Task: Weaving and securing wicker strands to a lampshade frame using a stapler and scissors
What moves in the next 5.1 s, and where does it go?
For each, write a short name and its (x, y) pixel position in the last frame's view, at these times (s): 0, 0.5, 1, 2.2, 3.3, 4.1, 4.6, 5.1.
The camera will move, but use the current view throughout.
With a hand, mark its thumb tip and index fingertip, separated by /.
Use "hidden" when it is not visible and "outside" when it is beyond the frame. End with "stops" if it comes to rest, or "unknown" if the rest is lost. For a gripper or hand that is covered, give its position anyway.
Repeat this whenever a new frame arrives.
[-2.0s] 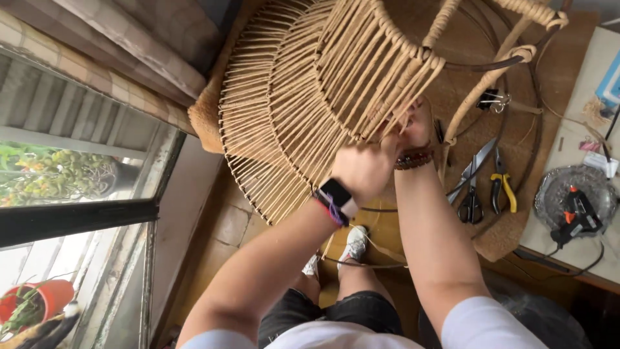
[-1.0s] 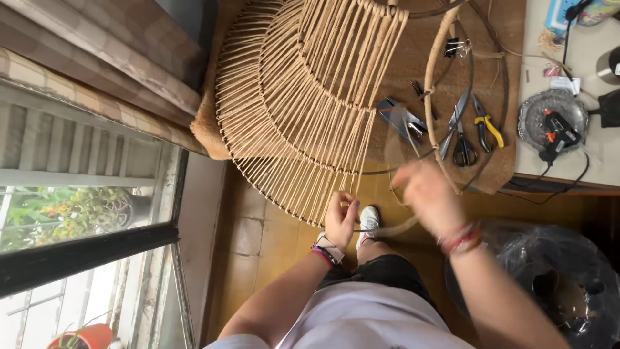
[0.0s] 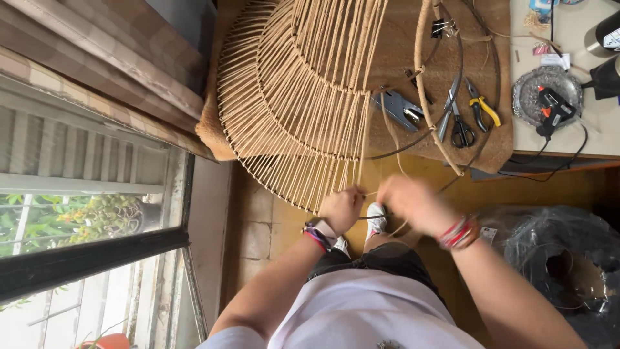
loose tan wicker strand: (374, 193) (406, 201) (372, 185) (359, 164) (389, 197) (392, 207) (395, 206) (392, 171)
left hand: (366, 202)/(361, 200) (369, 189)/(371, 199) (371, 198)/(373, 201) (358, 166)/(371, 173) (360, 183)/(371, 177) (370, 224)/(359, 229) stops
right hand: (398, 192)/(391, 197) (385, 239)/(386, 250) (385, 231)/(388, 239) (368, 89)/(363, 89) (381, 175)/(380, 182) (397, 173)/(387, 184) (403, 175)/(392, 172) (397, 194)/(381, 196)

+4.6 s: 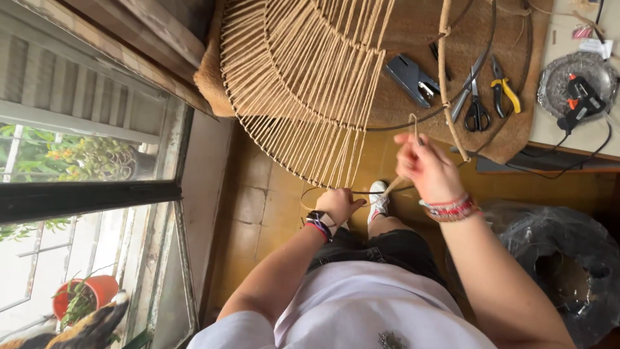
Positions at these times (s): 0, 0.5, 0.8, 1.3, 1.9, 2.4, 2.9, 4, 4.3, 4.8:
loose tan wicker strand: (394, 184) (397, 147) (391, 158) (381, 214) (363, 169) (354, 184) (354, 188) (368, 252) (353, 205) (374, 196)
left hand: (363, 202)/(351, 205) (363, 203)/(354, 204) (371, 206)/(358, 212) (350, 191)/(340, 191) (362, 200)/(364, 201) (351, 198)/(356, 202) (351, 198)/(359, 201) (350, 211)/(359, 218) (363, 221)/(351, 223) (359, 221)/(349, 220)
right hand: (408, 150)/(396, 146) (398, 171)/(381, 171) (386, 179)/(379, 188) (394, 182)/(382, 180) (370, 135)/(369, 134) (367, 136)/(365, 136) (374, 181)/(366, 180) (385, 247)/(376, 244) (369, 234)/(360, 219) (381, 227)/(371, 220)

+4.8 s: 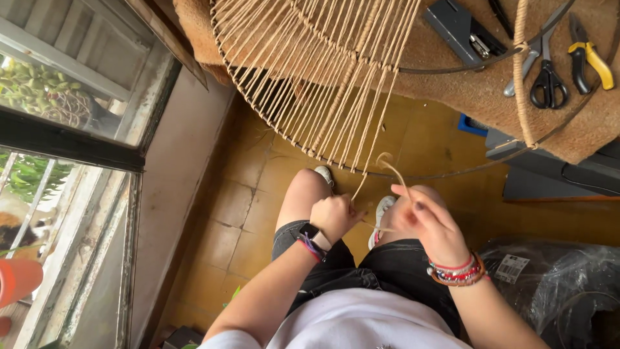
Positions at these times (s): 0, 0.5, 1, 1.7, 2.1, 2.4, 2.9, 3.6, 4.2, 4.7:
loose tan wicker strand: (395, 174) (390, 164) (402, 160) (378, 144) (412, 51) (441, 50) (463, 91) (403, 150) (424, 151) (438, 145)
left hand: (367, 216)/(351, 214) (364, 209)/(348, 209) (357, 210)/(348, 203) (388, 155)/(391, 160) (400, 69)/(405, 55) (418, 58)/(405, 44) (396, 210)/(395, 219) (390, 195)/(393, 203) (384, 192)/(385, 207) (378, 196)/(374, 193)
right hand: (406, 216)/(389, 204) (404, 215)/(381, 207) (386, 225)/(377, 212) (376, 123)/(379, 130) (435, 33)/(426, 38) (427, 62)/(421, 66) (468, 139)/(434, 135) (404, 218)/(401, 225) (404, 222)/(400, 222) (414, 214)/(400, 203)

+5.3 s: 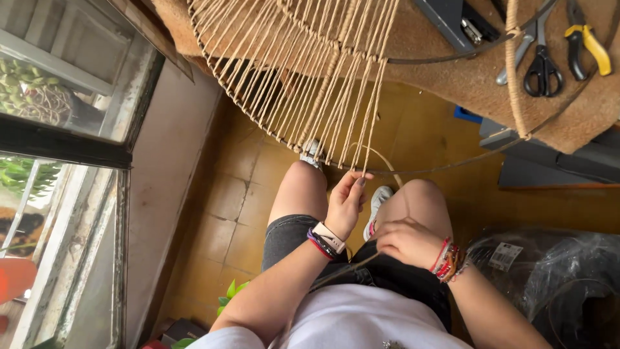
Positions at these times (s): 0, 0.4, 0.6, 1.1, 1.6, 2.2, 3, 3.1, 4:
loose tan wicker strand: (390, 167) (390, 133) (370, 161) (389, 181) (365, 190) (426, 167) (365, 188) (395, 217) (397, 56)
left hand: (361, 180)/(371, 177) (364, 173)/(370, 174) (364, 155)/(367, 162) (367, 188)/(387, 183) (379, 202)/(365, 221) (363, 203)/(354, 205) (378, 211)/(370, 219) (378, 208)/(369, 199) (390, 157)/(394, 160)
right hand: (378, 247)/(378, 249) (399, 167)/(388, 163) (376, 162)/(375, 169) (389, 214)/(385, 224) (398, 236)/(398, 237) (416, 214)/(405, 194) (401, 227)/(388, 212) (412, 218)/(391, 199) (408, 32)/(407, 25)

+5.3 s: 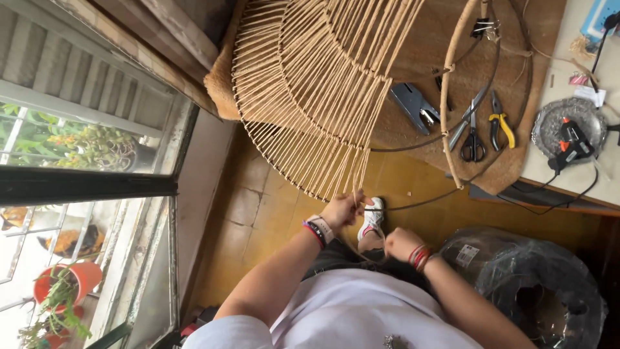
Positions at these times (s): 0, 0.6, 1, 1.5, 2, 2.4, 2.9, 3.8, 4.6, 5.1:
loose tan wicker strand: (376, 229) (407, 177) (403, 176) (395, 212) (376, 153) (392, 60) (415, 66) (400, 177) (396, 199) (449, 130)
left hand: (362, 189)/(369, 203) (366, 208)/(356, 204) (366, 204)/(360, 197) (365, 190)/(369, 169) (391, 153)/(376, 143) (400, 59)/(397, 53) (399, 72)/(394, 76) (383, 163)/(373, 161) (368, 158)/(380, 125) (421, 117)/(407, 94)
right hand: (385, 245)/(385, 253) (405, 190)/(385, 177) (391, 209)/(378, 205) (410, 188)/(409, 189) (368, 118)/(366, 120) (415, 48)/(412, 51) (419, 75)/(416, 83) (417, 134)/(396, 134) (421, 209)/(419, 215) (403, 71)/(405, 81)

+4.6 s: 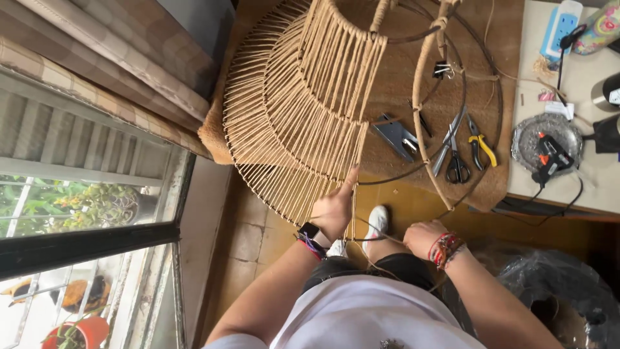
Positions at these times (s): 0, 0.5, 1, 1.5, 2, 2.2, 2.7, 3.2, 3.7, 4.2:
loose tan wicker strand: (383, 234) (424, 163) (414, 161) (417, 173) outside outside (412, 143) (387, 128) (385, 125) (428, 131)
left hand: (349, 199)/(356, 168) (398, 151)/(382, 131) (390, 57)/(390, 48) (400, 3)/(396, 24) outside outside (372, 147)/(369, 160) (383, 146)/(376, 152) (364, 143)/(368, 160) (360, 156)/(354, 151)
right hand: (409, 240)/(409, 246) (373, 116)/(377, 123) (392, 67)/(384, 73) (397, 52)/(393, 53) (414, 33)/(401, 69) (416, 36)/(404, 69) (436, 72)/(414, 82) (396, 158)/(380, 153) (381, 188)/(386, 197) (438, 128)/(400, 122)

